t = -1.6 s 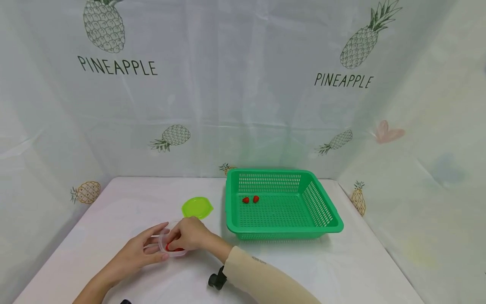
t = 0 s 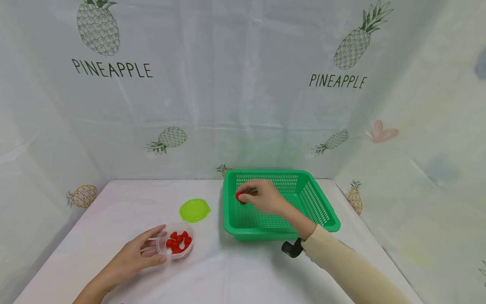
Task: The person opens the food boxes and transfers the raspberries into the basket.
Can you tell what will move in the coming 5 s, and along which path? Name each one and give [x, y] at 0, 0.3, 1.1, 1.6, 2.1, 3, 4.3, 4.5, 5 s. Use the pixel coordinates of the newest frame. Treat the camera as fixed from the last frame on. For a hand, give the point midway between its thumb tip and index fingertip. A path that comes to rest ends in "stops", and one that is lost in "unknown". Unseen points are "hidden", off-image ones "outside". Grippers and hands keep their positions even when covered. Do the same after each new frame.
red raspberry: [238, 196] [263, 191] [267, 196] [266, 202] [267, 204] hidden [265, 205] stops
right hand: [237, 200] [264, 193] [268, 197] [268, 203] [269, 202] [222, 206] [174, 242] stops

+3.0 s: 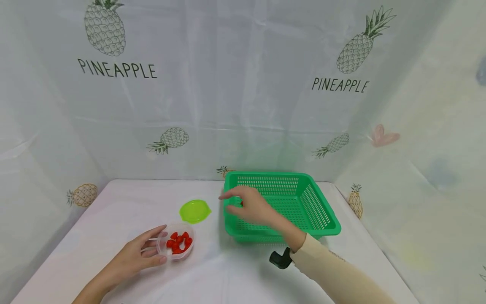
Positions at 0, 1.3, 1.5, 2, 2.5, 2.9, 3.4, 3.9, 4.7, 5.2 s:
red raspberry: hidden hidden hidden hidden hidden hidden [181, 230] [219, 208] [276, 196] [278, 200]
right hand: [223, 207] [175, 243] [175, 244] [175, 243] [175, 242] [174, 244] [176, 237] [217, 211] [278, 196] [280, 201]

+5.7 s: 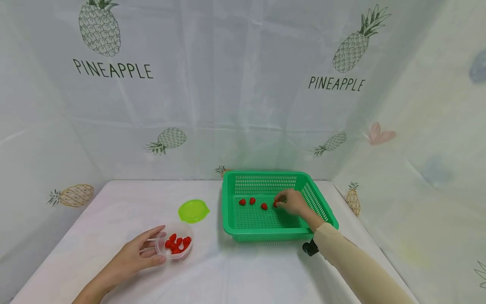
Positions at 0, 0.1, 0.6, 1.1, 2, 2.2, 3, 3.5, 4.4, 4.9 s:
right hand: [277, 205] [277, 206] [277, 208] [277, 204] [202, 214] [186, 225] [170, 245] stops

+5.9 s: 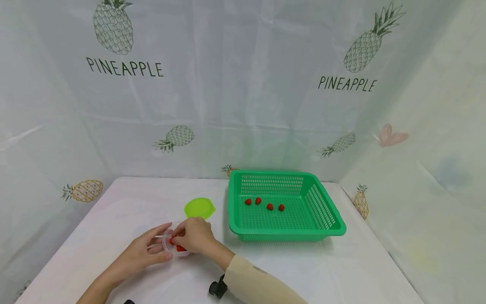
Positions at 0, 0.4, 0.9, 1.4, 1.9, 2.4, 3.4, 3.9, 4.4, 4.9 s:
red raspberry: [172, 241] [185, 229] [248, 196] [284, 196] [288, 200] [291, 206] stops
right hand: [170, 242] [184, 231] [248, 199] [286, 197] [291, 201] [293, 208] [290, 205] [259, 195] [217, 205] [192, 221]

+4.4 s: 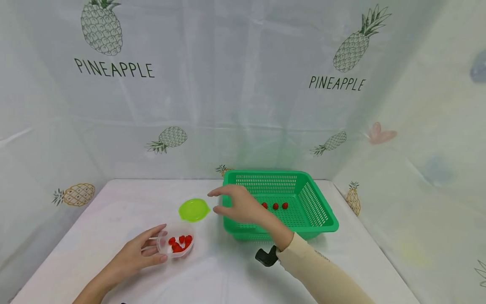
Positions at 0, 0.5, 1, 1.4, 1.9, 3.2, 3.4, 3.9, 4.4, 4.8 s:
red raspberry: hidden hidden hidden hidden hidden [187, 226] [202, 214] [242, 203] [244, 209] [244, 211]
right hand: [211, 205] [186, 222] [178, 240] [175, 248] [174, 253] [184, 229] [200, 217] [242, 204] [244, 211] [243, 213]

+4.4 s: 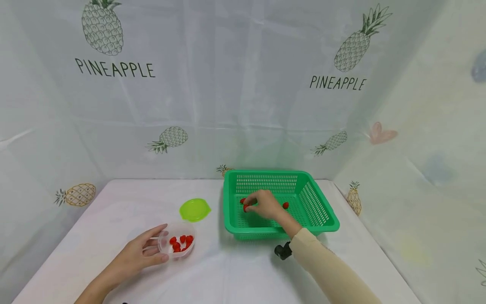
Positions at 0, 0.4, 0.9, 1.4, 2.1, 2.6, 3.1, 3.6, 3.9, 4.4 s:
right hand: [245, 210] [244, 213] [244, 215] [245, 217] [240, 204] [205, 213] [176, 233] [174, 244] [172, 246] [172, 248]

